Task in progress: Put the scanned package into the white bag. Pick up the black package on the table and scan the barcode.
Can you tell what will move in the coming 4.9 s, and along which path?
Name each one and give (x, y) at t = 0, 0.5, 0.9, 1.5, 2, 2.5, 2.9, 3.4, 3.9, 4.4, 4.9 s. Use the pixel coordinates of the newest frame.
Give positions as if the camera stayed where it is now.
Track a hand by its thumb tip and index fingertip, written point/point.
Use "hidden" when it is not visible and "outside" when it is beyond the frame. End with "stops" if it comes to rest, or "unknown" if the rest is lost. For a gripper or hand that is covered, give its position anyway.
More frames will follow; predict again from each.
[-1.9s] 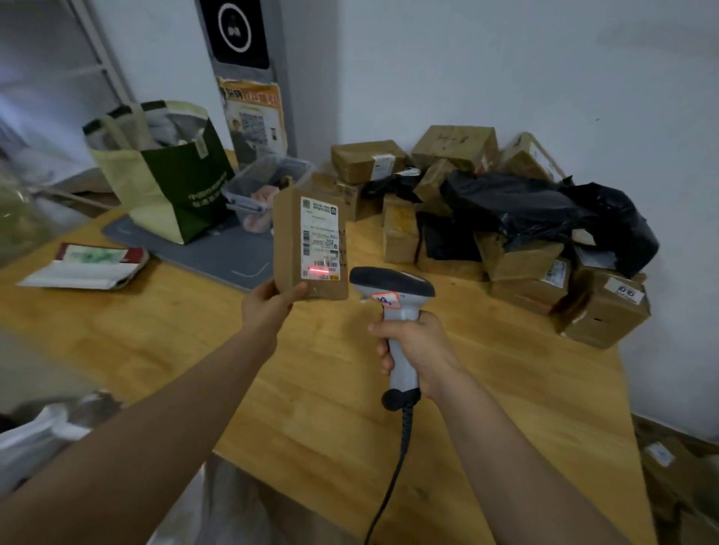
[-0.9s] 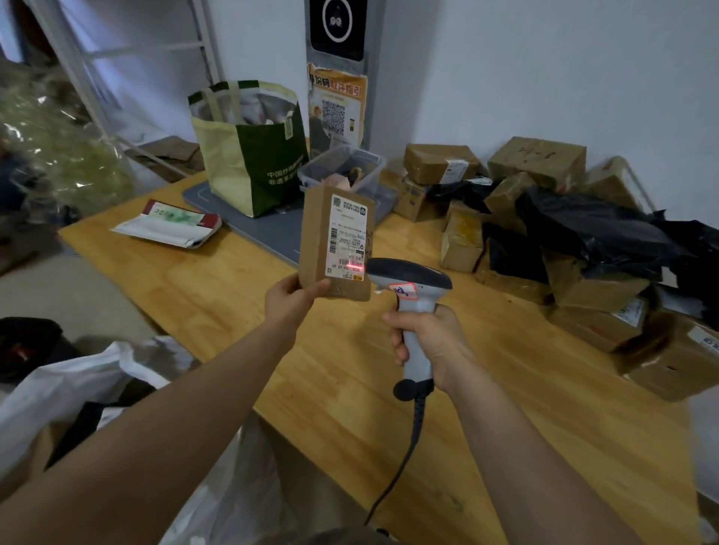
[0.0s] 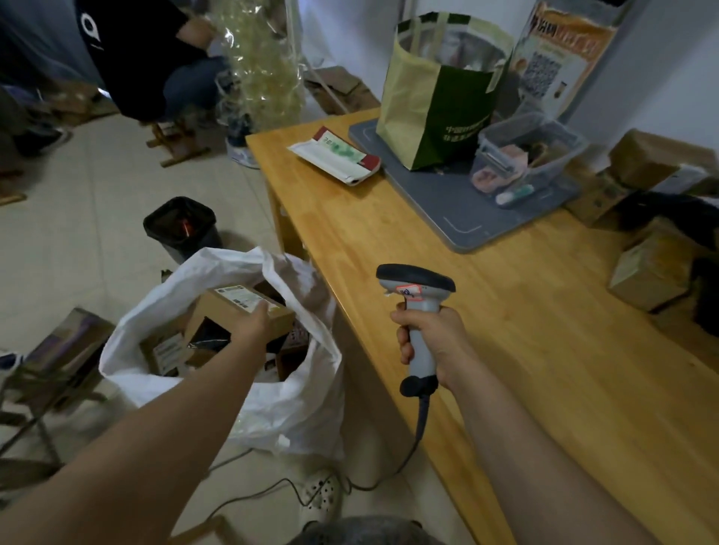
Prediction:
grey barcode scanner: (419, 308) (642, 368) outside outside outside (707, 467) (675, 463) (662, 441) (659, 437) (608, 378) (401, 314)
flat cardboard box with white label: (242, 315) (268, 322) stops
black plastic package with white label: outside outside outside outside (589, 323) (534, 369) (538, 375) (528, 371) (528, 371) (483, 327) (255, 280)
left hand: (262, 299)/(245, 315) (542, 308)/(527, 268) outside outside (532, 312)/(536, 314) (530, 412)/(544, 391) (526, 420)/(545, 403) (525, 418)/(544, 401) (508, 435)/(546, 402) (475, 355)/(485, 349) (262, 319)/(268, 296)
right hand: (390, 317)/(398, 317) (597, 363)/(608, 371) outside outside outside (647, 463)/(661, 474) (654, 494)/(661, 501) (672, 493)/(668, 488) (678, 492)/(664, 489) (580, 406)/(592, 406) (383, 344)/(390, 342)

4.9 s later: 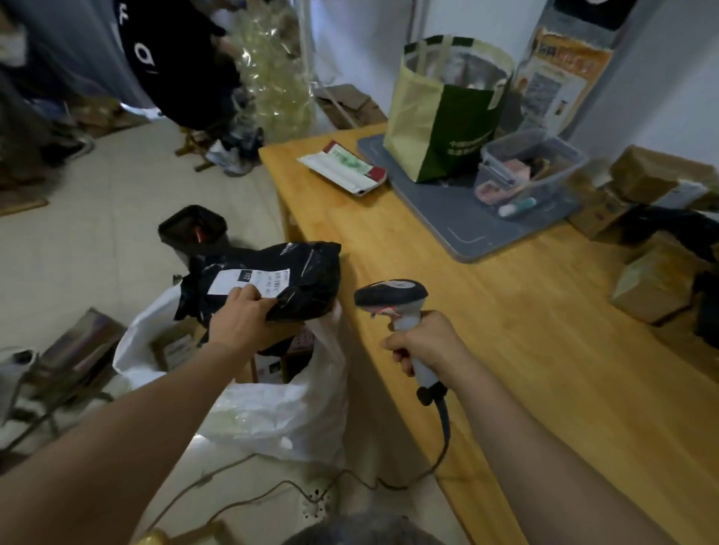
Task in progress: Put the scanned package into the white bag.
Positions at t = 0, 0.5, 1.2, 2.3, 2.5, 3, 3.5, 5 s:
grey barcode scanner: (402, 316) (308, 307) (305, 260) (274, 273) (274, 279) (292, 224) (275, 211) (265, 254)
black plastic package with white label: (264, 283) (202, 295) (217, 283) (187, 243) stops
large white woven bag: (242, 376) (242, 376) (207, 329) (204, 353) (212, 356) (205, 326) (186, 312) (184, 315)
left hand: (269, 319)/(275, 297) (182, 330)/(197, 318) (193, 315)/(209, 308) (148, 346)/(105, 347) (146, 354)/(119, 355) (118, 280)/(117, 292) (82, 290)/(81, 301) (196, 338)/(158, 337)
right hand: (384, 344)/(391, 343) (292, 325)/(303, 319) (291, 277)/(294, 268) (261, 291)/(268, 286) (266, 298)/(269, 291) (288, 248)/(287, 243) (268, 236)/(272, 227) (260, 273)/(260, 264)

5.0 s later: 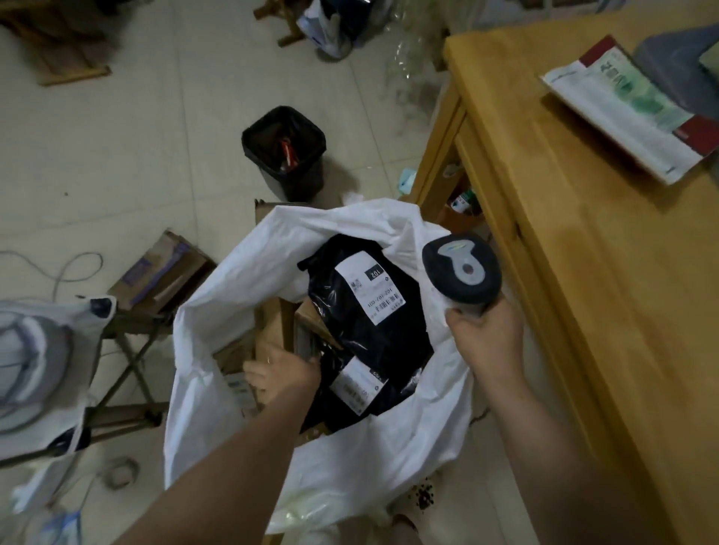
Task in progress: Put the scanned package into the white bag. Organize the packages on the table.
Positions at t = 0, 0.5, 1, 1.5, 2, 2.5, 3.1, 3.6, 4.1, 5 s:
grey barcode scanner: (464, 278) (460, 257) (453, 275) (509, 253) (563, 237) (520, 240) (469, 313) (474, 415) outside hidden
large white woven bag: (320, 360) (327, 345) (329, 346) (359, 341) (376, 328) (367, 336) (365, 342) (373, 374) (383, 446) outside
left hand: (317, 358)/(265, 345) (306, 317)/(283, 302) (252, 325)/(206, 281) (191, 317)/(190, 333) (210, 275)/(215, 297) (200, 277)/(211, 286) (314, 357)/(294, 289) (330, 505)/(326, 485) (479, 530)/(454, 427) unknown
right hand: (449, 310)/(453, 296) (446, 291)/(455, 276) (446, 307)/(449, 292) (501, 286)/(509, 296) (540, 276)/(546, 263) (512, 276)/(517, 268) (481, 347)/(492, 321) (457, 432)/(471, 403) (589, 522)/(601, 539) unknown

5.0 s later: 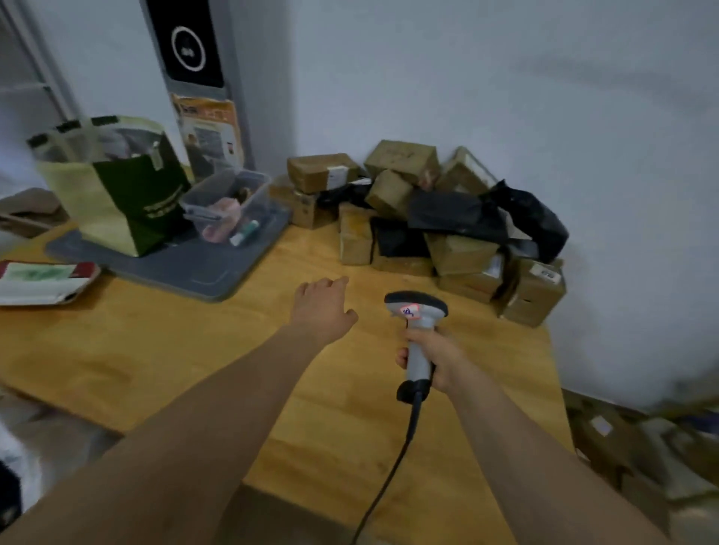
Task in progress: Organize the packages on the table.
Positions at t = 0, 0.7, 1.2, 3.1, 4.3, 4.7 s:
grey barcode scanner: (418, 326) (448, 423) stops
black plastic package labelled 102: (531, 219) (531, 219) (544, 224) (436, 348) stops
flat plain black mailer: (455, 214) (448, 210) (329, 279) stops
cardboard box labelled 15H: (465, 173) (465, 173) (465, 173) (442, 191) (396, 285) (396, 285)
left hand: (354, 308)/(344, 272) (515, 238)/(505, 223) (569, 223)/(550, 205) (435, 177)/(393, 182) (297, 152)/(278, 151) unknown
right hand: (395, 338)/(405, 335) (493, 316)/(510, 333) (572, 218)/(562, 232) (466, 201)/(457, 222) (404, 176)/(431, 174) (418, 182)/(421, 190)

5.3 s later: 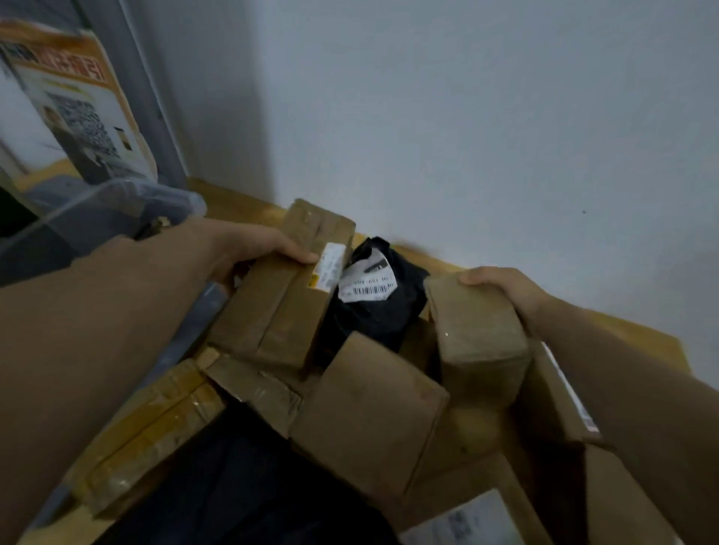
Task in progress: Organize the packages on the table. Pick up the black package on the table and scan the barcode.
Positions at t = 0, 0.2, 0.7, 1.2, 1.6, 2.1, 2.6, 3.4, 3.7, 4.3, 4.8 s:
long cardboard box with side label: (286, 287) (271, 347) (269, 386) (287, 383) stops
small plain cardboard box: (476, 335) (488, 390) (525, 424) (525, 424) (561, 496) (561, 476) stops
small box with red-stamped label: (558, 393) (558, 393) (585, 387) (614, 428) stops
left hand: (322, 267)/(296, 269) (310, 329)/(301, 312) (354, 353)/(331, 315) (454, 348)/(409, 256) outside/(698, 523) unknown
right hand: (456, 285)/(456, 294) (453, 338)/(444, 324) (543, 364)/(569, 334) (704, 425)/(700, 401) outside outside unknown

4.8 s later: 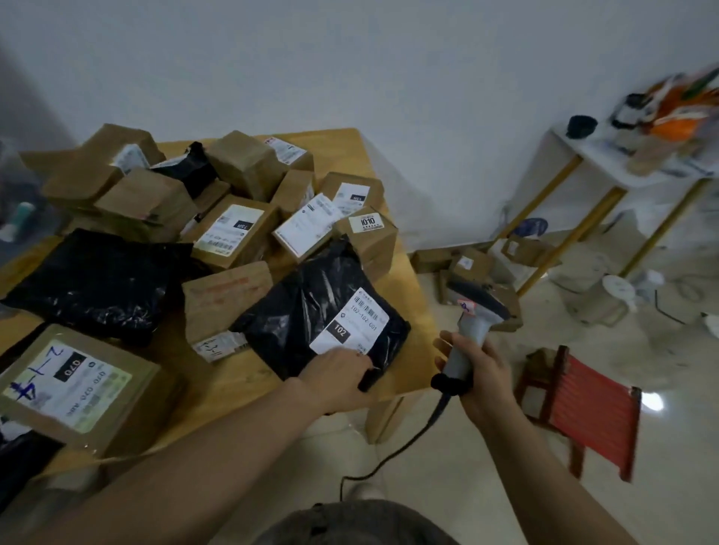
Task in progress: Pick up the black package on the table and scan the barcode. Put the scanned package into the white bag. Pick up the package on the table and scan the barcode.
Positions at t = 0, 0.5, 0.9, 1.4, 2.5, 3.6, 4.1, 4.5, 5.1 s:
grey barcode scanner: (472, 324) (432, 345) (337, 271) (108, 297) outside (167, 354) (116, 315) (21, 381) outside
black plastic package labelled 102: (326, 320) (339, 331) (208, 230) outside outside hidden hidden outside outside
cardboard box marked 2-1-4: (84, 388) (84, 388) (84, 388) (84, 388) (84, 388) (94, 380) outside outside outside
left hand: (377, 384)/(370, 368) (345, 288)/(317, 273) (185, 206)/(159, 187) outside outside (2, 369)/(12, 371) outside outside outside
right hand: (448, 337)/(452, 330) (412, 354)/(410, 349) (305, 298)/(306, 291) (58, 360)/(83, 355) outside (105, 380)/(162, 359) (68, 348)/(87, 323) (13, 434)/(7, 409) outside

